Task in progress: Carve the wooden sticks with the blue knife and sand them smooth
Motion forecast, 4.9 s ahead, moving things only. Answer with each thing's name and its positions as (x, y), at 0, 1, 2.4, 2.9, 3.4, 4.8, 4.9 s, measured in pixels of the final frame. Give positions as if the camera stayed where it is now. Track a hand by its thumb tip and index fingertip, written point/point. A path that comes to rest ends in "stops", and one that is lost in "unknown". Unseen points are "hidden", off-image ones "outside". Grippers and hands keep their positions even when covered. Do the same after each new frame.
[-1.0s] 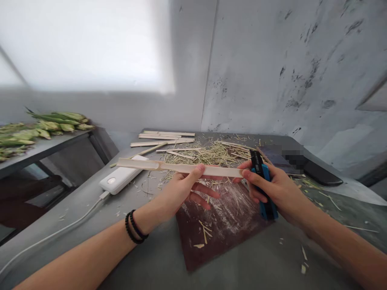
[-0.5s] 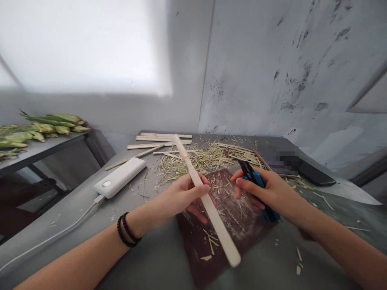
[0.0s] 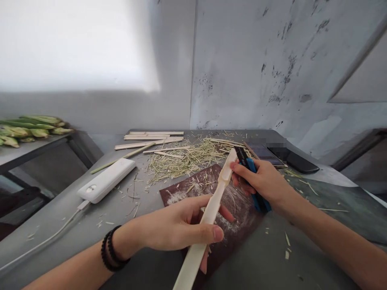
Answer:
flat wooden stick: (210, 216) (190, 217) (196, 213) (211, 222) (192, 216) (201, 222) (201, 223)
blue utility knife: (252, 177) (231, 198) (231, 185) (285, 141) (236, 175) (243, 166) (243, 167)
left hand: (229, 232)/(232, 225) (203, 182)/(207, 206) (203, 183)/(208, 204) (215, 202)/(220, 233) (200, 182)/(209, 198) (208, 190)/(211, 209) (208, 189)/(211, 208)
right hand: (228, 162)/(236, 184) (215, 207)/(214, 195) (220, 186)/(229, 183) (277, 134)/(279, 142) (222, 178)/(225, 174) (230, 170)/(240, 167) (229, 170)/(240, 166)

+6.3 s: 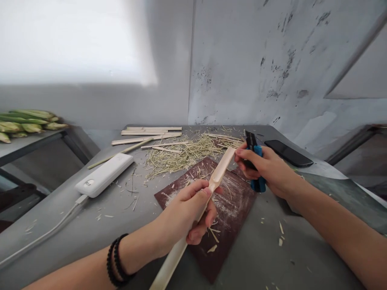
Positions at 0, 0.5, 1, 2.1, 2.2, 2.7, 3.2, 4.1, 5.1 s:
flat wooden stick: (200, 211) (185, 192) (184, 134) (225, 194) (204, 197) (190, 227) (194, 216) (191, 217) (192, 236)
blue utility knife: (256, 160) (258, 159) (237, 170) (248, 187) (237, 202) (223, 171) (231, 189) (228, 193) (229, 182)
dark red sandpaper sheet: (207, 209) (207, 209) (211, 193) (204, 189) stops
left hand: (216, 189)/(221, 196) (197, 174)/(200, 165) (190, 146)/(194, 131) (188, 150)/(185, 152) (192, 148)/(190, 152) (207, 183)/(203, 193) (215, 186)/(206, 204) (216, 188)/(200, 206) (208, 191)/(217, 190)
right hand: (236, 149)/(241, 157) (237, 148)/(230, 141) (222, 168)/(212, 169) (225, 195)/(251, 206) (216, 213)/(235, 227) (217, 170)/(224, 186) (219, 192)/(228, 201) (215, 197)/(223, 203) (216, 181)/(226, 190)

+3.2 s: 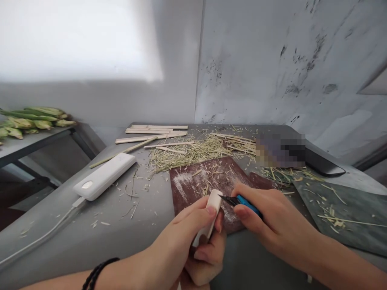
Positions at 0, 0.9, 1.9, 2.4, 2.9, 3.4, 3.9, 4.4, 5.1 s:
flat wooden stick: (200, 242) (195, 243) (196, 264) (204, 255) (204, 251) (205, 252) (208, 251) (208, 250) (203, 243)
blue utility knife: (245, 205) (241, 208) (242, 194) (242, 196) (242, 195) (244, 196) (247, 190) (247, 189) (247, 194)
left hand: (227, 206)/(215, 225) (228, 208)/(207, 226) (217, 207)/(228, 205) (217, 203)/(220, 201) (224, 210)/(225, 195) (224, 210)/(225, 197) (227, 222)/(230, 195) (222, 208)/(218, 197) (214, 193)/(213, 185)
right hand: (231, 208)/(240, 218) (225, 213)/(234, 219) (226, 193)/(237, 202) (226, 194)/(233, 200) (227, 194)/(230, 198) (228, 194)/(232, 199) (230, 188)/(237, 196) (232, 186)/(236, 191) (230, 192)/(231, 193)

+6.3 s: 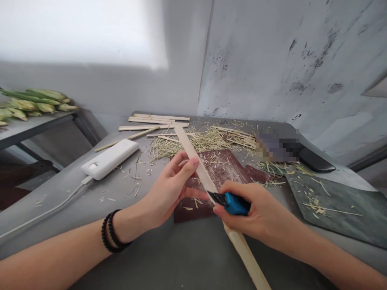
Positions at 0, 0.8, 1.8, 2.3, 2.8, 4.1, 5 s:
flat wooden stick: (216, 200) (220, 182) (206, 183) (205, 185) (204, 186) (202, 196) (200, 205)
blue utility knife: (235, 204) (245, 181) (232, 190) (230, 190) (231, 187) (235, 186) (314, 137)
left hand: (200, 158)/(201, 164) (226, 196)/(224, 195) (224, 185)/(207, 195) (221, 185)/(203, 198) (208, 181)/(205, 194) (207, 183)/(204, 200) (204, 197)/(202, 215)
right hand: (215, 211)/(225, 213) (224, 183)/(224, 183) (220, 190)/(229, 189) (220, 190)/(232, 190) (216, 194)/(226, 184) (221, 190)/(243, 185) (284, 139)/(300, 140)

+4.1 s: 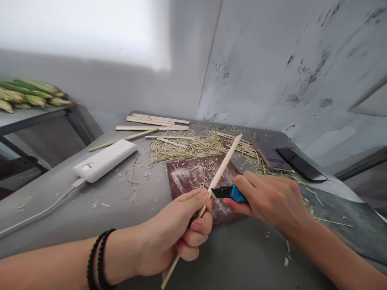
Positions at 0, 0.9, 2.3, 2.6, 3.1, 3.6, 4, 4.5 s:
flat wooden stick: (204, 203) (202, 212) (210, 180) (218, 194) (212, 185) (211, 185) (209, 187) (209, 192)
blue utility knife: (236, 193) (316, 148) (233, 184) (276, 153) (235, 187) (237, 185) (231, 188) (235, 189)
left hand: (209, 190)/(207, 207) (206, 205)/(204, 224) (213, 178)/(215, 195) (220, 190)/(219, 205) (216, 187)/(214, 193) (215, 187)/(215, 196) (212, 187)/(212, 196) (214, 195)/(213, 197)
right hand: (223, 197)/(245, 193) (287, 149)/(301, 150) (219, 189)/(237, 188) (258, 155)/(270, 158) (222, 193)/(235, 191) (229, 189)/(239, 185) (219, 191)/(234, 190) (224, 196)/(235, 190)

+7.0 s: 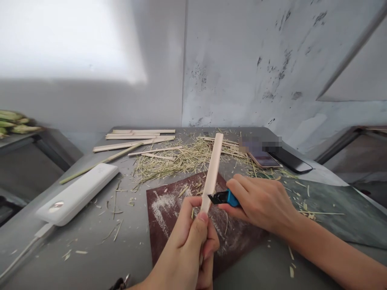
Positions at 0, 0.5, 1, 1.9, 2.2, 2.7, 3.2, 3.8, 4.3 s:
flat wooden stick: (205, 208) (205, 217) (202, 209) (206, 208) (210, 215) (204, 211) (207, 217) (206, 216) (211, 226)
blue utility knife: (230, 198) (261, 154) (230, 199) (231, 194) (237, 188) (225, 202) (235, 170) (229, 201) (297, 132)
left hand: (207, 207)/(210, 222) (205, 214)/(208, 231) (215, 222)/(210, 216) (214, 214)/(213, 220) (221, 224)/(217, 235) (215, 215)/(205, 201) (220, 223)/(218, 222) (216, 221)/(212, 215) (225, 229)/(221, 235)
right hand: (217, 204)/(235, 196) (247, 163)/(258, 161) (216, 208)/(227, 198) (229, 186)/(247, 181) (233, 190)/(242, 183) (224, 194)/(232, 200) (243, 164)/(254, 167) (224, 196)/(235, 197) (273, 145)/(275, 153)

